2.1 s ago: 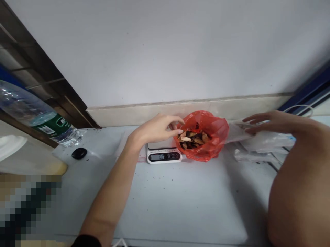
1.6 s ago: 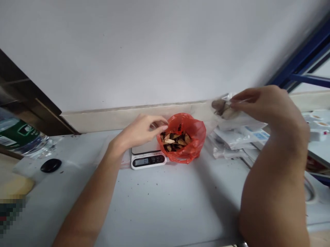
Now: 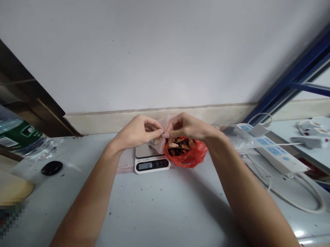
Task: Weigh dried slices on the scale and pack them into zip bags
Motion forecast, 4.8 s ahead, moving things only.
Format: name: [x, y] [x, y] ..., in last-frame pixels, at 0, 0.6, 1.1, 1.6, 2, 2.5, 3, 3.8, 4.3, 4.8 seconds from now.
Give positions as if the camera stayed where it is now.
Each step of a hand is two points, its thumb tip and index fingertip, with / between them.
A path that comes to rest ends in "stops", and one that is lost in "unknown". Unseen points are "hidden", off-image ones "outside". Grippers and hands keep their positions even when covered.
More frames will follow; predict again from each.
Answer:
clear zip bag of dried slices: [159, 136] [156, 137] [160, 133] [171, 117] [182, 121] [203, 121] [175, 109] [111, 156] [113, 159] [117, 161]
left hand: [163, 134]/[164, 140] [162, 138]/[163, 142] [152, 131]/[152, 135] [150, 104]/[150, 102] [170, 110]/[162, 111] [191, 101]/[191, 105] [154, 93]/[149, 96] [100, 134]/[103, 134] [124, 149]/[128, 140] [126, 151]/[129, 139]
right hand: [161, 143]/[168, 141] [163, 143]/[168, 143] [177, 122]/[179, 121] [177, 132]/[168, 104] [202, 133]/[203, 139] [204, 131]/[198, 120] [189, 120]/[191, 121] [114, 164]/[113, 168] [116, 172]/[116, 174] unknown

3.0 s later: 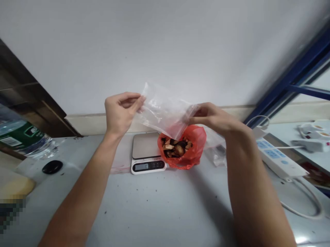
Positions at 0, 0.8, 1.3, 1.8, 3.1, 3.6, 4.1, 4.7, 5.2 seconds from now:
clear zip bag of dried slices: [164, 112] [112, 156] [114, 158] [118, 161] [117, 157] stops
clear zip bag of dried slices: hidden hidden hidden hidden [222, 141] [236, 112] [150, 110] [147, 138] [147, 139]
left hand: [148, 96]/[144, 99] [98, 135]/[101, 135] [122, 149]/[126, 141] [123, 152]/[127, 140] [186, 149]/[183, 157] [178, 125]/[179, 122] [143, 109]/[138, 108] [153, 136]/[151, 137] [149, 136]/[150, 144]
right hand: [181, 122]/[184, 122] [111, 164]/[110, 168] [113, 172]/[113, 174] unknown

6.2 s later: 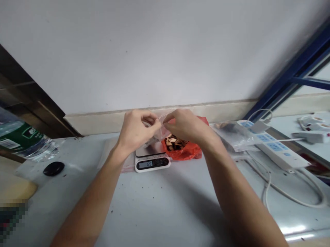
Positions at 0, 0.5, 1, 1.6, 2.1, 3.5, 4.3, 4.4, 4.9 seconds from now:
clear zip bag of dried slices: [157, 136] [175, 118] [192, 120] [197, 86] [117, 106] [117, 156] [115, 159] stops
clear zip bag of dried slices: hidden hidden hidden hidden hidden [216, 138] [235, 134] [239, 131] [166, 136]
left hand: [157, 121]/[159, 126] [155, 109]/[155, 113] [181, 107]/[182, 107] [168, 82]/[163, 82] [96, 128]/[92, 133] [129, 152]/[130, 137] [183, 141]/[184, 144] [181, 139]/[182, 141] [144, 108]/[148, 110]
right hand: [169, 125]/[165, 132] [185, 132]/[173, 113] [207, 125]/[206, 128] [192, 109]/[193, 111] [143, 104]/[136, 102] [135, 157]/[130, 159] [237, 131]/[234, 128] [242, 126]/[237, 123] [163, 120]/[170, 110]

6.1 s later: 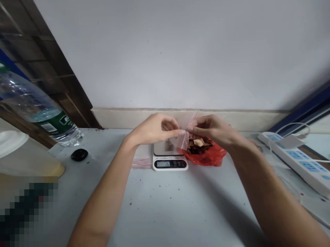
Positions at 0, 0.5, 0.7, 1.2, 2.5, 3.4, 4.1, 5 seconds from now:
clear zip bag of dried slices: [180, 136] [182, 136] [184, 137] [188, 130] [244, 111] [176, 121] [132, 149] [137, 151]
left hand: [185, 132]/[179, 134] [183, 138]/[179, 145] [178, 139]/[176, 148] [176, 126]/[175, 132] [225, 104]/[224, 99] [140, 126]/[137, 125] [136, 138]/[141, 136] [148, 143]/[146, 132]
right hand: [181, 132]/[195, 138] [178, 134]/[193, 140] [178, 137]/[189, 142] [188, 129]/[184, 132] [228, 135]/[223, 122] [185, 113]/[181, 112] [132, 163]/[128, 162] [189, 130]/[179, 128]

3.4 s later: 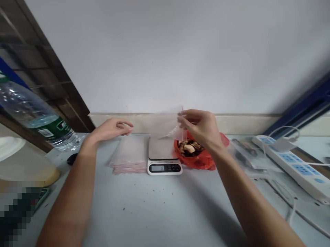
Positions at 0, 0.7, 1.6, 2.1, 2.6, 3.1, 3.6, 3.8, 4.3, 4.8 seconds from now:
clear zip bag of dried slices: [166, 126] [128, 153] [132, 155] [138, 157] stops
clear zip bag of dark slices: [250, 152] [250, 152] [250, 152] [250, 152] [253, 121] [182, 131] [168, 131] [170, 135] stops
left hand: [135, 131]/[133, 129] [132, 142]/[137, 140] [144, 147]/[143, 136] [188, 143]/[185, 144] [187, 134]/[186, 128] [169, 112]/[172, 115] [154, 116]/[153, 107] [175, 130]/[171, 128] [170, 140]/[171, 146] [169, 130]/[170, 134]
right hand: [178, 118]/[174, 117] [127, 167]/[124, 166] [180, 134]/[172, 132] [241, 139]/[239, 136] [251, 119]/[243, 111] [194, 117]/[188, 114] [179, 139]/[186, 142] [173, 139]/[184, 141] [174, 143]/[180, 148] [183, 131]/[180, 131]

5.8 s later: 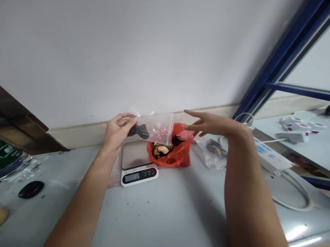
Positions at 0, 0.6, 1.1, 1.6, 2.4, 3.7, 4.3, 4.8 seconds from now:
clear zip bag of dark slices: [151, 128] [169, 124] [172, 111] [132, 123] [101, 170] [105, 172] stops
clear zip bag of dark slices: [212, 150] [212, 150] [212, 150] [212, 150] [212, 150] [220, 142] [142, 134] [132, 148]
left hand: [142, 119]/[134, 118] [163, 108]/[165, 106] [168, 98]/[171, 94] [102, 138]/[103, 139] [109, 160]/[116, 154] [161, 145]/[166, 144] [134, 125]/[134, 120] [134, 133]/[134, 134]
right hand: [181, 129]/[181, 112] [189, 131]/[184, 128] [181, 112]/[177, 115] [145, 117]/[148, 117] [105, 182]/[103, 184] [209, 133]/[217, 129] [150, 137]/[158, 126] [135, 140]/[152, 139]

